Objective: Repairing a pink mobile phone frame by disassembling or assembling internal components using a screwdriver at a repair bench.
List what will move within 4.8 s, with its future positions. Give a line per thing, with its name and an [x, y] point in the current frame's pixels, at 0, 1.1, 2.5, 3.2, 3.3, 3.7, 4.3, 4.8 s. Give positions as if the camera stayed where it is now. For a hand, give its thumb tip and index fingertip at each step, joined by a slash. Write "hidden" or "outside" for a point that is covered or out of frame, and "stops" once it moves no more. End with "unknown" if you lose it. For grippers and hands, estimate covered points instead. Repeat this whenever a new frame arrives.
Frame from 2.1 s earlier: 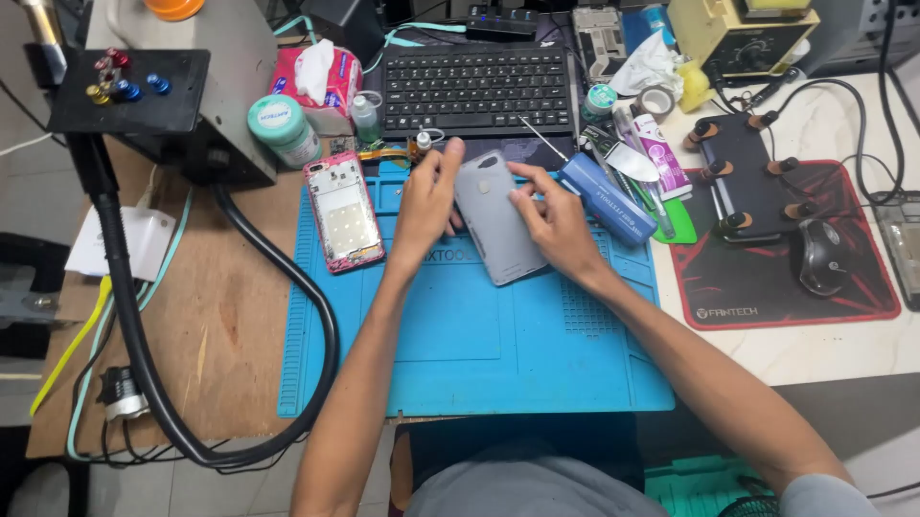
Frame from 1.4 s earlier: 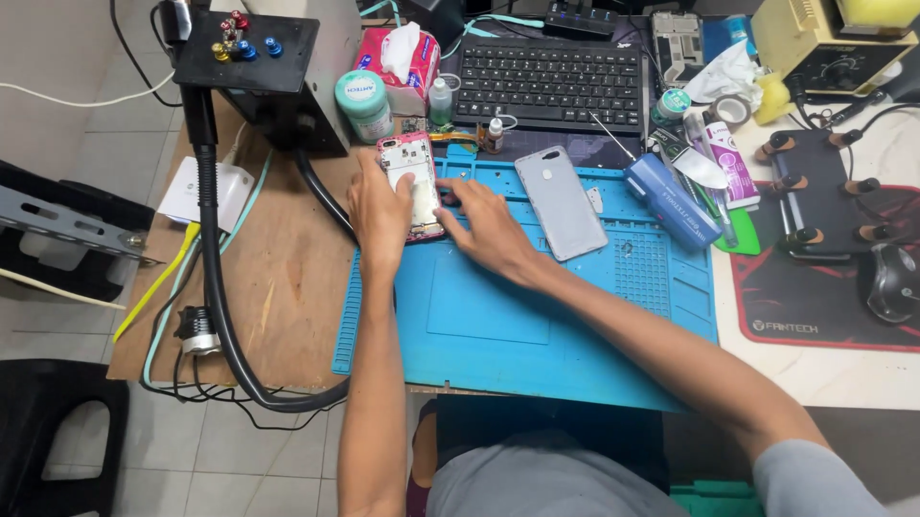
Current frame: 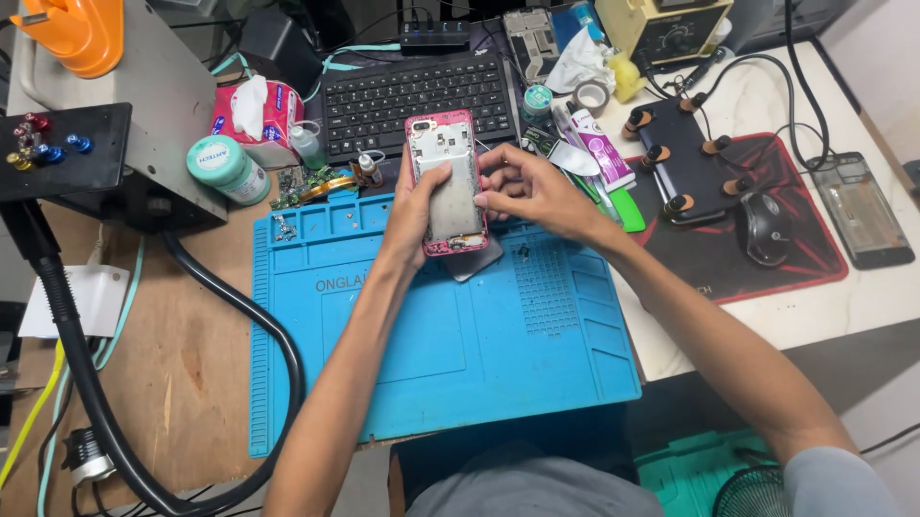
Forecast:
pink phone frame: [447, 184] [428, 187] [400, 183] [416, 202] stops
blue electric rotary tool with metal shaft: [553, 198] [553, 198] [536, 177] [517, 199] [519, 199] [516, 201] [514, 209] [510, 209]
left hand: [450, 165]/[432, 132] [427, 172]/[400, 140] [343, 149]/[426, 147] [354, 151]/[450, 159] [358, 152]/[453, 159] [359, 155]/[452, 161] [356, 156]/[449, 165] [354, 158]/[442, 163]
right hand: [479, 201]/[471, 166] [469, 212]/[460, 167] [511, 190]/[535, 154] [492, 219]/[498, 177] [494, 219]/[498, 175] [493, 220]/[498, 178] [492, 228]/[492, 185] [485, 227]/[490, 184]

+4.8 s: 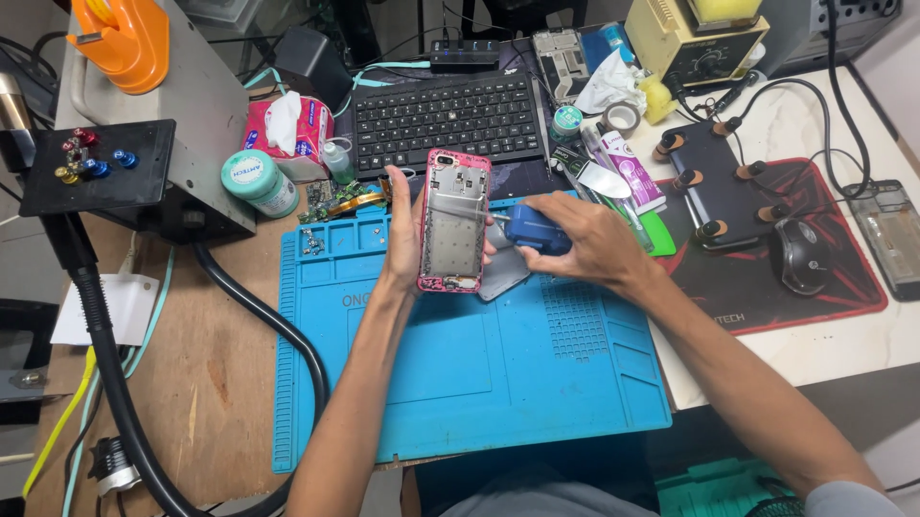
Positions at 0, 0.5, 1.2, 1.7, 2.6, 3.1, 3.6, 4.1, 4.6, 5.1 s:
pink phone frame: [453, 223] [466, 224] [495, 238] [457, 220] [462, 230] [458, 229] [460, 233] [469, 247] [469, 249] [477, 260]
blue electric rotary tool with metal shaft: [540, 230] [542, 218] [562, 237] [548, 217] [542, 238] [545, 238] [550, 225] stops
left hand: [390, 178]/[475, 183] [417, 177]/[496, 204] [452, 199]/[531, 222] [396, 179]/[469, 178] [396, 177]/[483, 178] [388, 174]/[480, 179] [411, 181]/[484, 196] [480, 227]/[476, 199] [486, 232]/[455, 203] [491, 224]/[462, 210]
right hand: [515, 247]/[521, 204] [517, 226]/[541, 190] [557, 189]/[560, 171] [527, 235]/[542, 192] [518, 261]/[521, 212] [522, 260]/[524, 214] [525, 244]/[532, 204] [532, 230]/[538, 197] [530, 233]/[538, 199] [527, 240]/[538, 201]

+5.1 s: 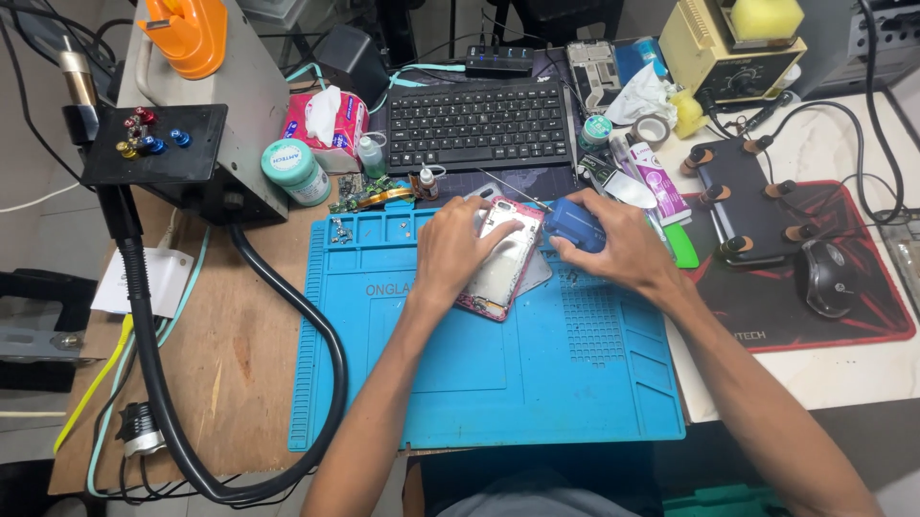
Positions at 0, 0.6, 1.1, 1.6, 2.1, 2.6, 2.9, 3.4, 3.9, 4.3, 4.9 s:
blue electric rotary tool with metal shaft: [578, 225] [574, 240] [587, 238] [603, 231] [613, 228] [604, 225] [601, 230] [607, 237] [611, 236] [613, 237] [608, 222]
left hand: [517, 225]/[488, 211] [502, 216]/[497, 210] [491, 230]/[486, 226] [495, 234]/[493, 232] [503, 235]/[498, 239] [504, 235]/[488, 197] [508, 224]/[498, 214] [501, 233]/[498, 231] [495, 233]/[495, 236] [497, 248]/[494, 250] [465, 225]/[445, 237]
right hand: [551, 244]/[564, 207] [549, 261]/[553, 221] [562, 265]/[569, 219] [572, 259]/[591, 212] [588, 257]/[613, 208] [572, 250]/[588, 202] [566, 258]/[578, 212] [581, 269]/[586, 227] [581, 267]/[589, 220] [581, 266]/[592, 218] [577, 252]/[593, 210]

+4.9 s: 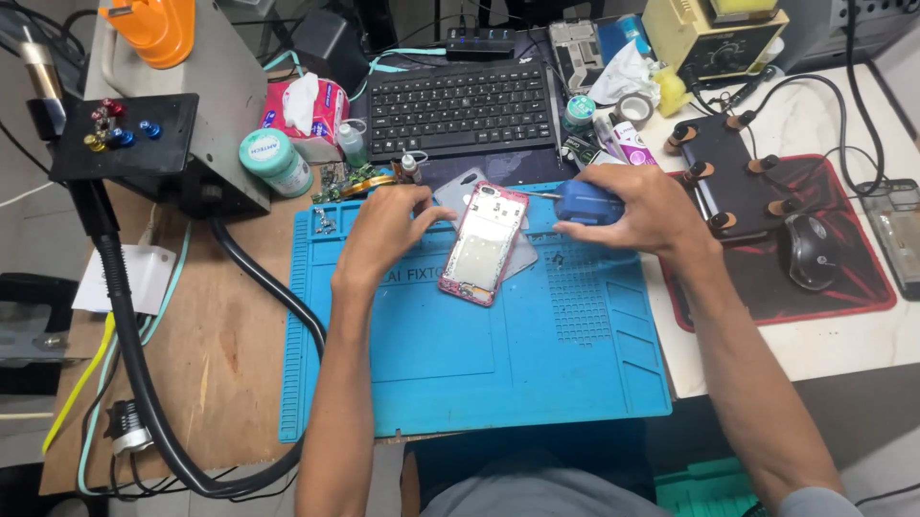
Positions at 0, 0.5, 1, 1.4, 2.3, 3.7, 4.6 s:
left hand: [447, 212]/[427, 225] [466, 204]/[472, 196] [461, 198]/[475, 197] [459, 202]/[477, 198] [474, 210]/[472, 211] [478, 218]/[470, 208] [477, 229]/[473, 233]

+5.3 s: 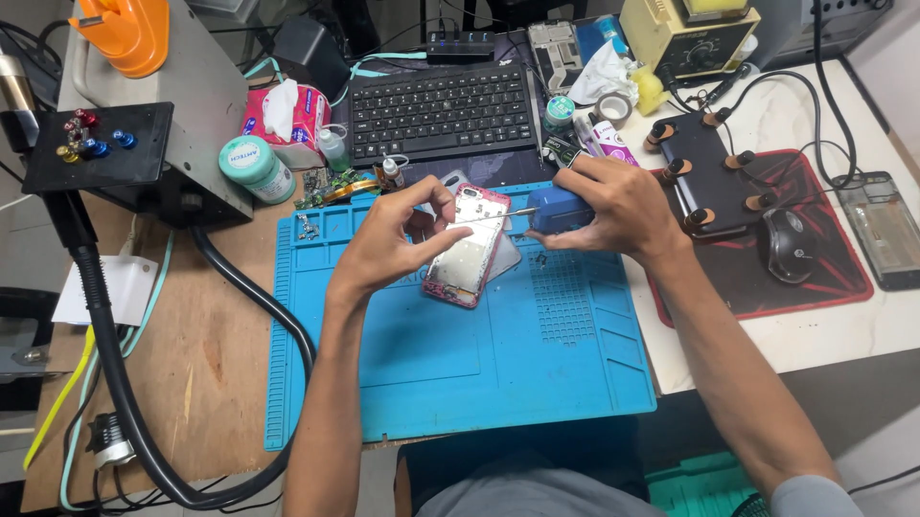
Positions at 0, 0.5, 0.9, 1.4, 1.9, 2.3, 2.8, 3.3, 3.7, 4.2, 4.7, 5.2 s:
blue electric rotary tool with metal shaft: [563, 210] [570, 215] [564, 186] [558, 203] [557, 199] [548, 199] [539, 210] [542, 209] [542, 214] stops
left hand: [465, 228]/[455, 215] [453, 233]/[453, 233] [450, 221]/[445, 218] [450, 192]/[450, 189] [424, 197]/[413, 214] [471, 226]/[448, 211] [477, 214]/[449, 212] [482, 205]/[445, 205] [484, 207]/[446, 207] [484, 209]/[447, 205] [491, 234]/[446, 210] [493, 239]/[454, 212]
right hand: [539, 231]/[562, 192] [548, 238]/[570, 194] [525, 213]/[549, 166] [530, 232]/[551, 187] [525, 223]/[542, 182] [526, 217]/[545, 178] [513, 224]/[542, 190] [517, 203]/[541, 181] [516, 231]/[535, 189] [517, 234]/[533, 188] [514, 230]/[533, 189] [514, 227]/[536, 190]

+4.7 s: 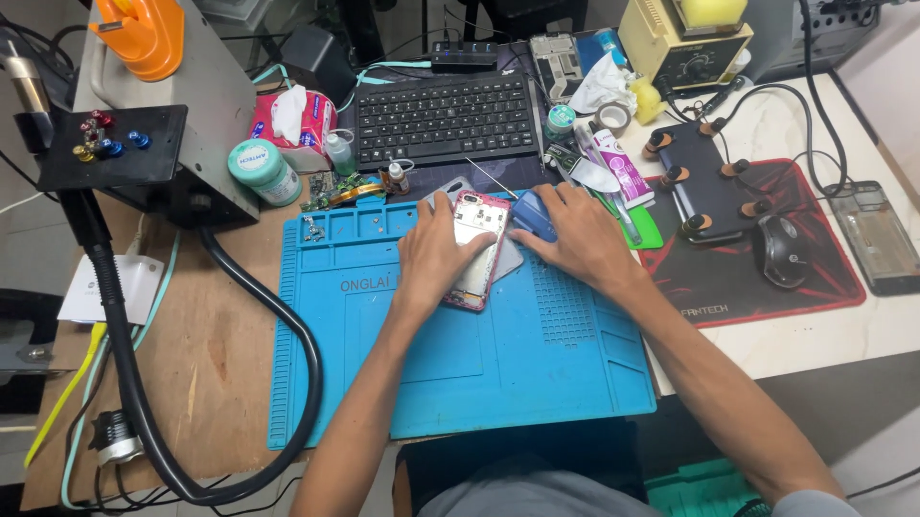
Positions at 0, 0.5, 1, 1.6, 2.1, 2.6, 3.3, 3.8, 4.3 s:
pink phone frame: [473, 251] [475, 250] [429, 195] [447, 208] [446, 209] [457, 210] [602, 230] [585, 227] [567, 232]
blue electric rotary tool with metal shaft: [538, 217] [538, 216] [549, 201] [533, 231] [534, 234] [534, 218] [512, 209] stops
left hand: [495, 236]/[450, 212] [496, 241]/[458, 214] [399, 165]/[439, 161] [419, 174]/[471, 173] [418, 175]/[474, 181] [443, 176]/[442, 156] [608, 217]/[596, 174] [594, 214]/[583, 173] [571, 218]/[571, 189]
right hand: [517, 232]/[536, 193] [517, 230]/[539, 194] [519, 212]/[528, 167] [509, 250]/[511, 206] [512, 254]/[513, 209] [515, 225]/[539, 192] [762, 253]/[797, 222] [753, 259]/[771, 229] [757, 258]/[771, 225]

